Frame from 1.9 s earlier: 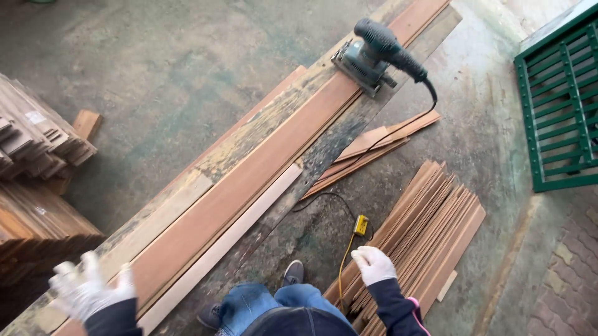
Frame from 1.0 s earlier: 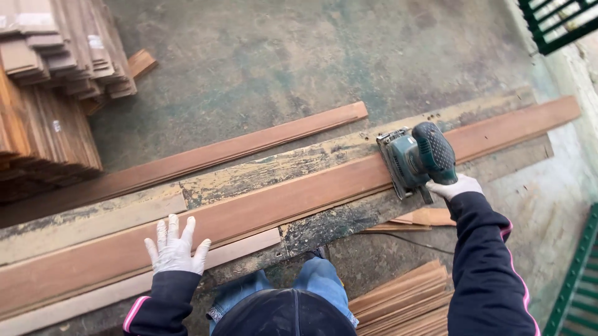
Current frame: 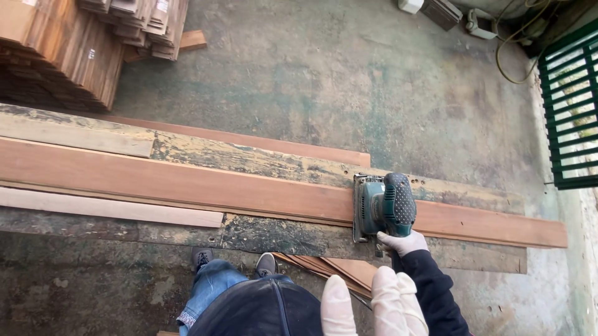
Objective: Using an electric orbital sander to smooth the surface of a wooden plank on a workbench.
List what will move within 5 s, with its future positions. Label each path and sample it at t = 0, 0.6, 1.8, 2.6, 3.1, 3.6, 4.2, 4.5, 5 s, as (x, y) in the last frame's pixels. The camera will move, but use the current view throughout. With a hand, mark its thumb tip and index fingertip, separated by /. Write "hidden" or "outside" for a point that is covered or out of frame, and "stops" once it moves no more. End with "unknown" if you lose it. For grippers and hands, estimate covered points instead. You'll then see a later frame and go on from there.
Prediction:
teal electric orbital sander: (386, 207) (348, 214) (289, 193) (247, 190) (223, 186) (199, 181) (172, 177) (152, 175) (124, 172)
right hand: (380, 235)/(386, 237) (377, 241)/(380, 227) (311, 214)/(313, 199) (270, 209)/(271, 195) (246, 202)/(241, 182) (222, 195)/(221, 182) (190, 191)/(190, 177) (167, 188)/(171, 174) (151, 185)/(155, 177)

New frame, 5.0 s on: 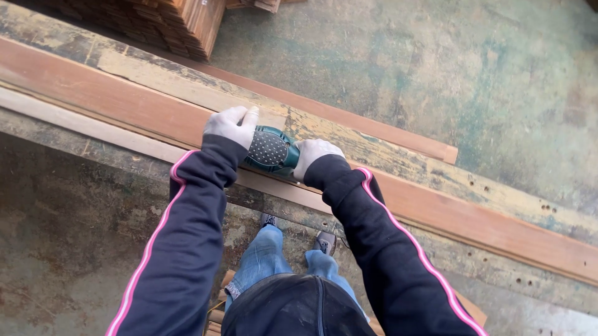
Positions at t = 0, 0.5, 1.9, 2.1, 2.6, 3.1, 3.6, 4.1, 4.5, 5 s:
teal electric orbital sander: (262, 149) (441, 214) (433, 201) (421, 194) (397, 179) (367, 164) (334, 151) (290, 139) (263, 130) (247, 121)
left hand: (257, 110)/(253, 122) (450, 182)/(438, 190) (449, 175)/(430, 179) (434, 163)/(418, 170) (406, 148)/(393, 154) (372, 133)/(361, 141) (333, 115)/(323, 126) (286, 100)/(281, 112) (257, 89)/(253, 102) (240, 79)/(237, 94)
right hand: (299, 170)/(298, 162) (457, 242)/(461, 224) (449, 226)/(448, 206) (437, 217)/(440, 200) (415, 202)/(418, 187) (388, 188)/(392, 173) (357, 173)/(361, 157) (317, 160)/(319, 145) (291, 153)/(295, 137) (276, 145)/(280, 131)

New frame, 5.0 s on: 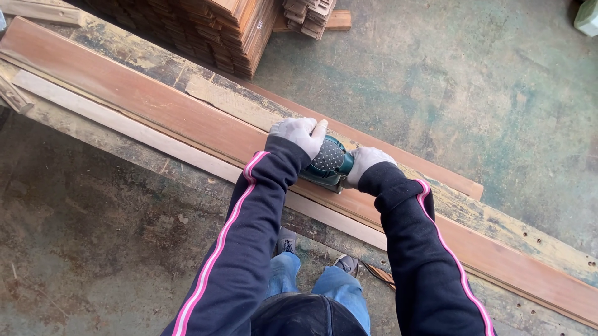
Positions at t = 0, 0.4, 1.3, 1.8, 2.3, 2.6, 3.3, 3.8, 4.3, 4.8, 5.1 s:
teal electric orbital sander: (320, 159) (313, 156) (407, 221) (494, 270) (487, 267) (482, 266) (465, 250) (443, 236) (429, 228) (404, 214) (387, 209)
left hand: (325, 121)/(315, 133) (316, 119)/(307, 132) (413, 187)/(402, 194) (523, 251)/(491, 247) (510, 243)/(486, 242) (504, 240)/(480, 240) (479, 222)/(460, 224) (453, 205)/(436, 210) (437, 194)/(423, 203) (407, 177)/(394, 186) (387, 172)/(376, 182)
right hand: (345, 185)/(348, 171) (337, 184)/(341, 169) (422, 250)/(427, 234) (503, 299)/(507, 283) (499, 295)/(504, 280) (493, 294)/(498, 277) (479, 279)/(483, 262) (458, 263)/(462, 247) (447, 253)/(448, 234) (423, 238)/(425, 223) (406, 234)/(408, 218)

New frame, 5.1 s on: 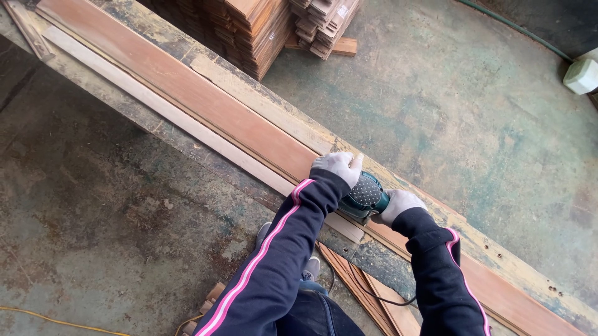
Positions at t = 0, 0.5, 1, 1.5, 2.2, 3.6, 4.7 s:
teal electric orbital sander: (358, 193) (334, 180) (316, 167) (299, 154) (283, 137) (414, 229) (427, 230)
left hand: (361, 154)/(351, 165) (335, 140)/(328, 150) (316, 128)/(311, 136) (296, 113)/(293, 124) (281, 94)/(277, 108) (428, 203)/(408, 204) (457, 208)/(431, 208)
right hand: (373, 219)/(378, 207) (350, 205)/(356, 193) (333, 193)/(339, 180) (314, 180)/(323, 168) (297, 161)/(304, 148) (435, 256)/(431, 242) (442, 257)/(447, 243)

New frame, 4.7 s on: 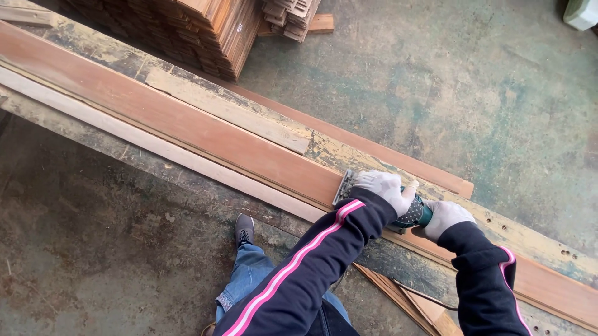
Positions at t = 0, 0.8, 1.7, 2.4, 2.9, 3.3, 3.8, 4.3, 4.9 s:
teal electric orbital sander: (395, 209) (355, 188) (311, 161) (282, 147) (252, 137) (231, 132) (213, 120) (195, 110) (180, 108)
left hand: (417, 183)/(395, 186) (366, 163)/(348, 167) (313, 127)/(308, 136) (279, 110)/(276, 122) (249, 101)/(249, 113) (227, 96)/(231, 107) (207, 82)/(213, 94) (188, 70)/(196, 83) (171, 66)/(180, 81)
right hand: (414, 233)/(419, 217) (372, 212)/(377, 197) (331, 184)/(334, 168) (303, 169)/(310, 156) (274, 159)/(281, 148) (254, 154)/(262, 143) (236, 143)/(245, 131) (218, 133)/(227, 122) (201, 132)/(215, 122)

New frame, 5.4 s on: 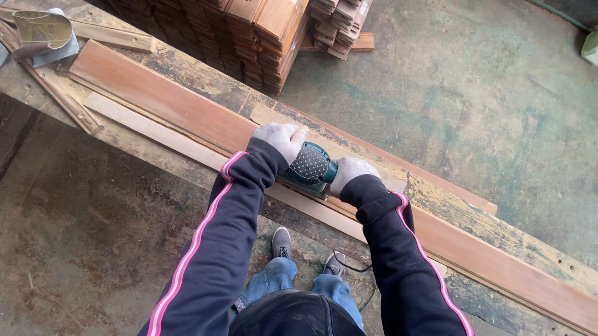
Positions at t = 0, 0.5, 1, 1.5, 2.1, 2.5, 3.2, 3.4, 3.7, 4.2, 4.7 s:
teal electric orbital sander: (303, 165) (337, 189) (385, 220) (418, 241) (397, 233) (377, 218) (330, 186) (323, 179) (319, 175) (340, 182) (395, 203)
left hand: (305, 128)/(299, 136) (342, 153)/(332, 159) (391, 186)/(379, 193) (428, 210)/(415, 214) (406, 202)/(394, 206) (382, 184)/(371, 189) (332, 149)/(324, 156) (324, 142)/(316, 149) (318, 137)/(312, 146) (340, 145)/(332, 151) (401, 167)/(389, 174)
right hand: (328, 191)/(331, 180) (358, 211)/(363, 201) (407, 241)/(407, 228) (439, 263)/(439, 251) (419, 254)/(419, 241) (401, 237)/(401, 226) (353, 208)/(359, 198) (347, 202)/(351, 191) (347, 197)/(344, 185) (364, 204)/(366, 193) (412, 227)/(415, 215)

